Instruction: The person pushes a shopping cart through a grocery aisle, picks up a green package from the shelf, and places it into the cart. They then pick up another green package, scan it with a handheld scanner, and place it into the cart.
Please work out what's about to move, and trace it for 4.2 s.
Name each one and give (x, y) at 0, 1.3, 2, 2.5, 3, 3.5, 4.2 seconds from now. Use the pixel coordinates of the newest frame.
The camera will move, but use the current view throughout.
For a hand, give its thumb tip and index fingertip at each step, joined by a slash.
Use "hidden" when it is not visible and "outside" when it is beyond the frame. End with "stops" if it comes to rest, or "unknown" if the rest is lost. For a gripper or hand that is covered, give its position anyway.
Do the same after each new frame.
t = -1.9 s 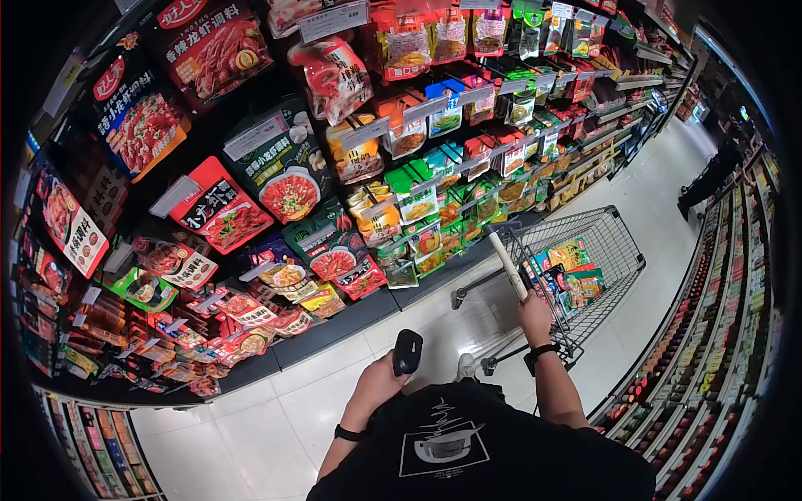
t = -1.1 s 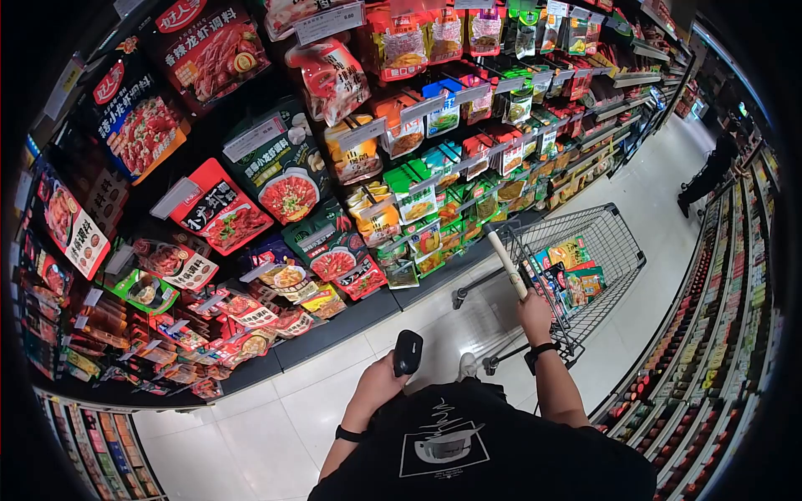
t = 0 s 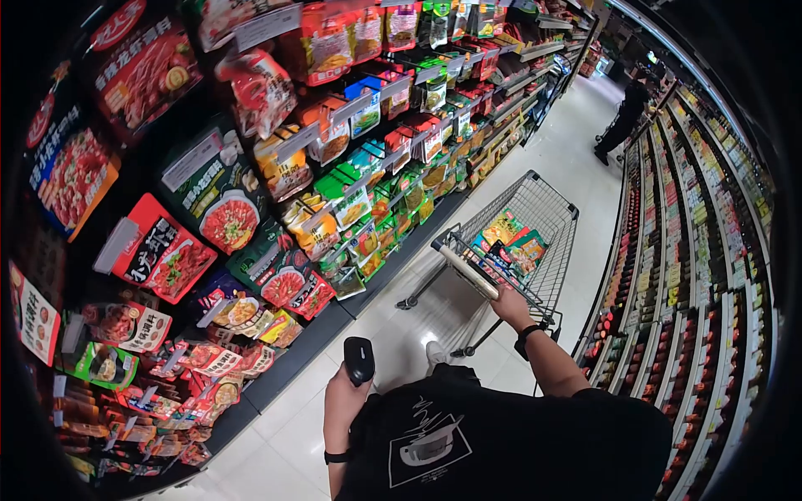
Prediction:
metal shopping cart: (511, 248) (515, 286) (546, 266) (571, 254) (580, 241) (567, 215) (552, 193)
black handheld scanner: (358, 358) (382, 359) (447, 320) (498, 304) (513, 290) (511, 255) (485, 205)
left hand: (372, 375)/(358, 364) (383, 379)/(377, 363) (448, 340)/(445, 321) (499, 322)/(496, 307) (516, 308)/(511, 295) (513, 270)/(504, 259) (485, 216)/(478, 211)
right hand: (494, 299)/(498, 294) (496, 356)/(500, 355) (518, 331)/(521, 331) (539, 298)/(540, 298) (551, 278)/(552, 277) (554, 263)/(556, 262) (555, 243)/(558, 242)

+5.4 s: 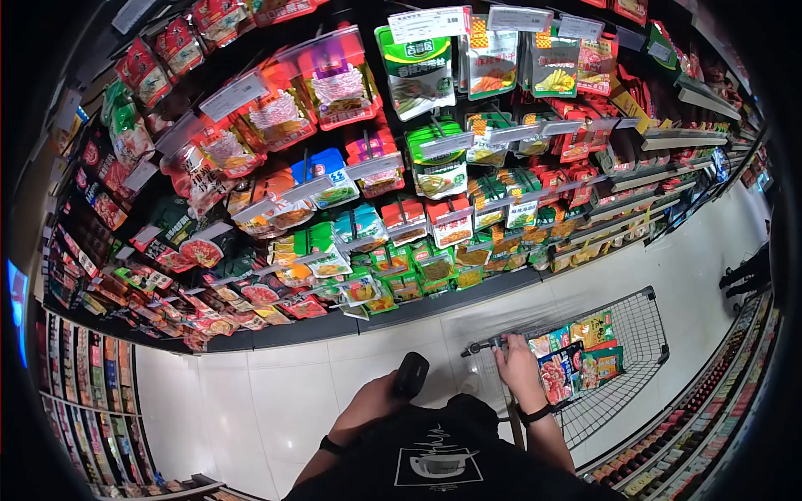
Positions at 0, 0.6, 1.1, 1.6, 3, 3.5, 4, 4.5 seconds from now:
metal shopping cart: (579, 363) (535, 385) (539, 385) (540, 385) (543, 383) (544, 382) (555, 377) (572, 376)
black handheld scanner: (411, 373) (328, 375) (351, 373) (358, 372) (355, 374) (355, 376) (355, 377) (339, 384)
left hand: (410, 397)/(406, 380) (328, 398)/(327, 382) (351, 396)/(349, 379) (359, 394)/(356, 377) (358, 395)/(356, 381) (359, 396)/(356, 380) (362, 398)/(355, 383) (351, 402)/(343, 390)
right hand: (497, 348)/(507, 337) (484, 344)/(490, 336) (485, 348)/(488, 338) (485, 347)/(489, 336) (485, 349)/(489, 336) (485, 348)/(489, 337) (484, 354)/(492, 339) (466, 298)/(477, 278)

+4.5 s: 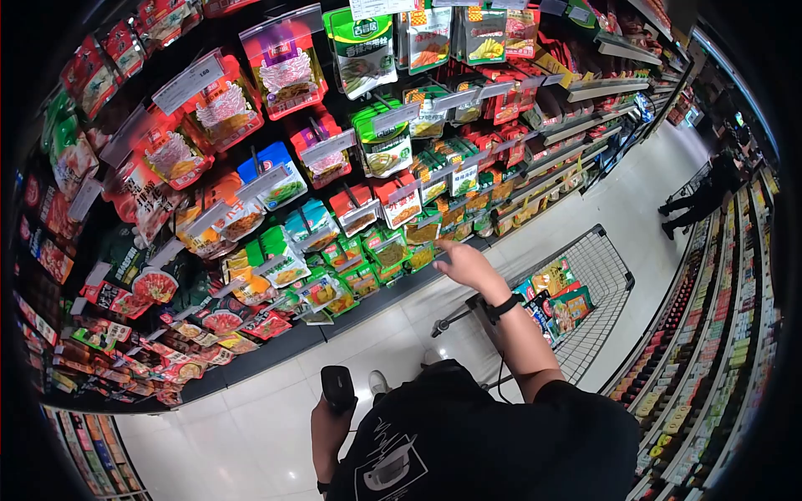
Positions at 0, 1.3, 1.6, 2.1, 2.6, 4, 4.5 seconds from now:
metal shopping cart: (559, 306) (559, 306) (559, 306) (559, 306) (559, 306) (549, 300) (539, 304)
black handheld scanner: (337, 386) (333, 414) (335, 413) (330, 413) (325, 411) (346, 399) (356, 377)
left hand: (355, 401)/(342, 391) (356, 422)/(340, 419) (359, 422)/(343, 419) (353, 422)/(337, 418) (348, 420)/(332, 417) (366, 408)/(350, 401) (374, 390)/(358, 381)
right hand: (437, 265)/(441, 244) (395, 155)/(406, 160) (400, 156)/(409, 162) (401, 158)/(410, 164) (400, 159)/(407, 166) (458, 306)/(461, 300) (462, 304)/(464, 305)

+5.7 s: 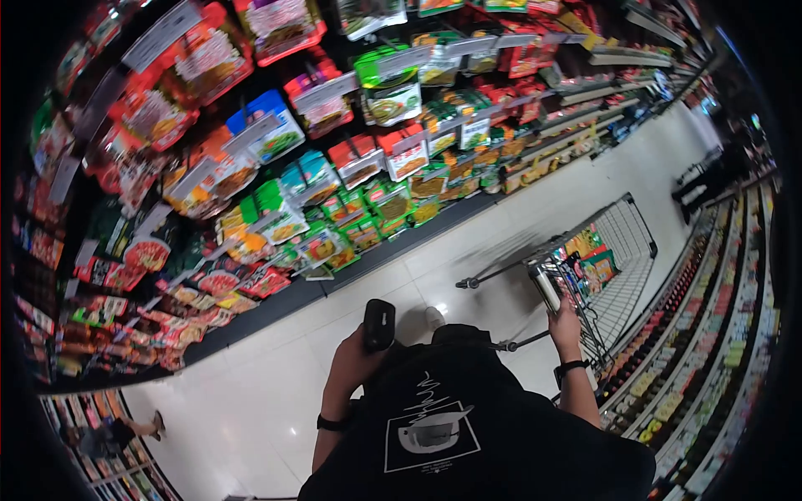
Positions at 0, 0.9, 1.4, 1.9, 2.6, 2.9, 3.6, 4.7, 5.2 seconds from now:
metal shopping cart: (586, 271) (568, 295) (549, 305) (546, 314) (577, 318) (585, 310) (600, 282) (609, 234) (624, 228)
black handheld scanner: (378, 323) (336, 327) (353, 326) (410, 298) (450, 260) (456, 258) (490, 229) (547, 179) (577, 173)
left hand: (391, 345)/(379, 330) (343, 348)/(337, 333) (355, 347)/(351, 332) (408, 318)/(412, 301) (449, 276)/(450, 262) (454, 276)/(455, 259) (486, 247)/(488, 232) (545, 193)/(545, 180) (575, 185)/(575, 173)
right hand: (548, 314)/(561, 301) (528, 332)/(535, 332) (508, 396)/(531, 377) (510, 422)/(519, 411) (539, 409)/(555, 405) (545, 406)/(555, 399) (568, 374)/(566, 374) (608, 316)/(594, 325) (632, 297)/(621, 307)

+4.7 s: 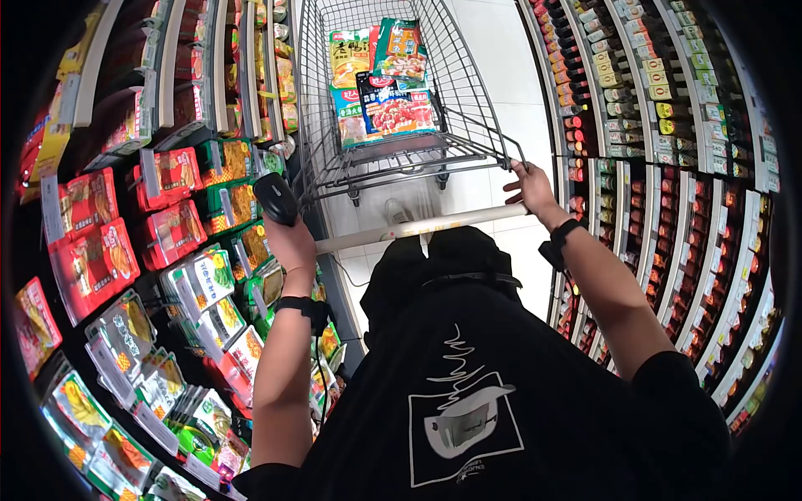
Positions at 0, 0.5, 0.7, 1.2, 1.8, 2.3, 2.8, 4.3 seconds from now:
metal shopping cart: (395, 106) (397, 62) (402, 39) outside outside outside outside outside
black handheld scanner: (276, 199) (276, 132) (276, 106) (279, 52) (285, 23) (269, 32) (237, 157) (376, 166)
left hand: (295, 212)/(277, 203) (294, 144)/(275, 135) (294, 118)/(277, 110) (294, 63)/(276, 54) (297, 35)/(283, 34) (284, 38)/(269, 42) (253, 150)/(241, 158) (400, 149)/(389, 163)
right hand: (513, 158)/(511, 171) (514, 97)/(514, 115) (513, 73)/(512, 90) (506, 25)/(508, 44) (499, 2)/(500, 18) (508, 9)/(513, 16) outside (392, 42)/(382, 36)

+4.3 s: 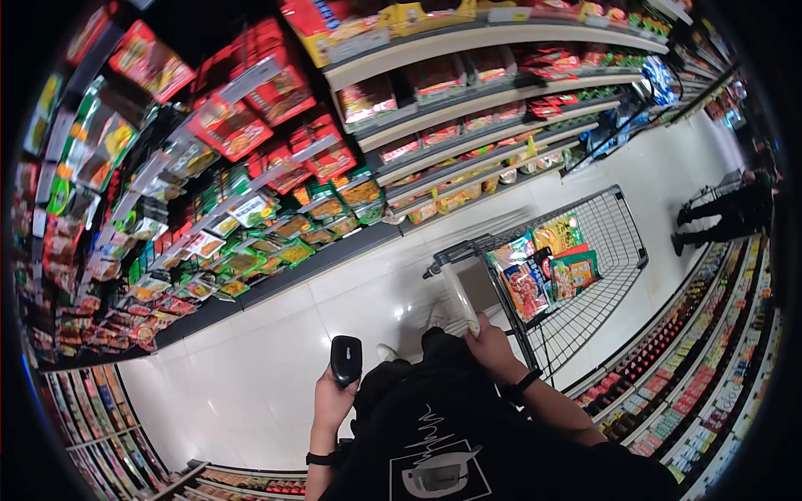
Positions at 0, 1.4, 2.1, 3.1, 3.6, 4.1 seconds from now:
metal shopping cart: (554, 269) (516, 306) (499, 289) (442, 321) (374, 362) (338, 372)
black handheld scanner: (346, 358) (283, 447) (233, 427) (205, 403) (196, 411) (190, 429)
left hand: (360, 373)/(350, 366) (294, 456)/(290, 453) (241, 434)/(239, 433) (211, 415)/(209, 409) (201, 421)/(200, 415) (195, 437)/(196, 433)
right hand: (467, 332)/(475, 320) (457, 311)/(472, 308) (455, 293)/(471, 293) (384, 333)/(399, 335) (315, 376)/(327, 376) (286, 378)/(297, 376)

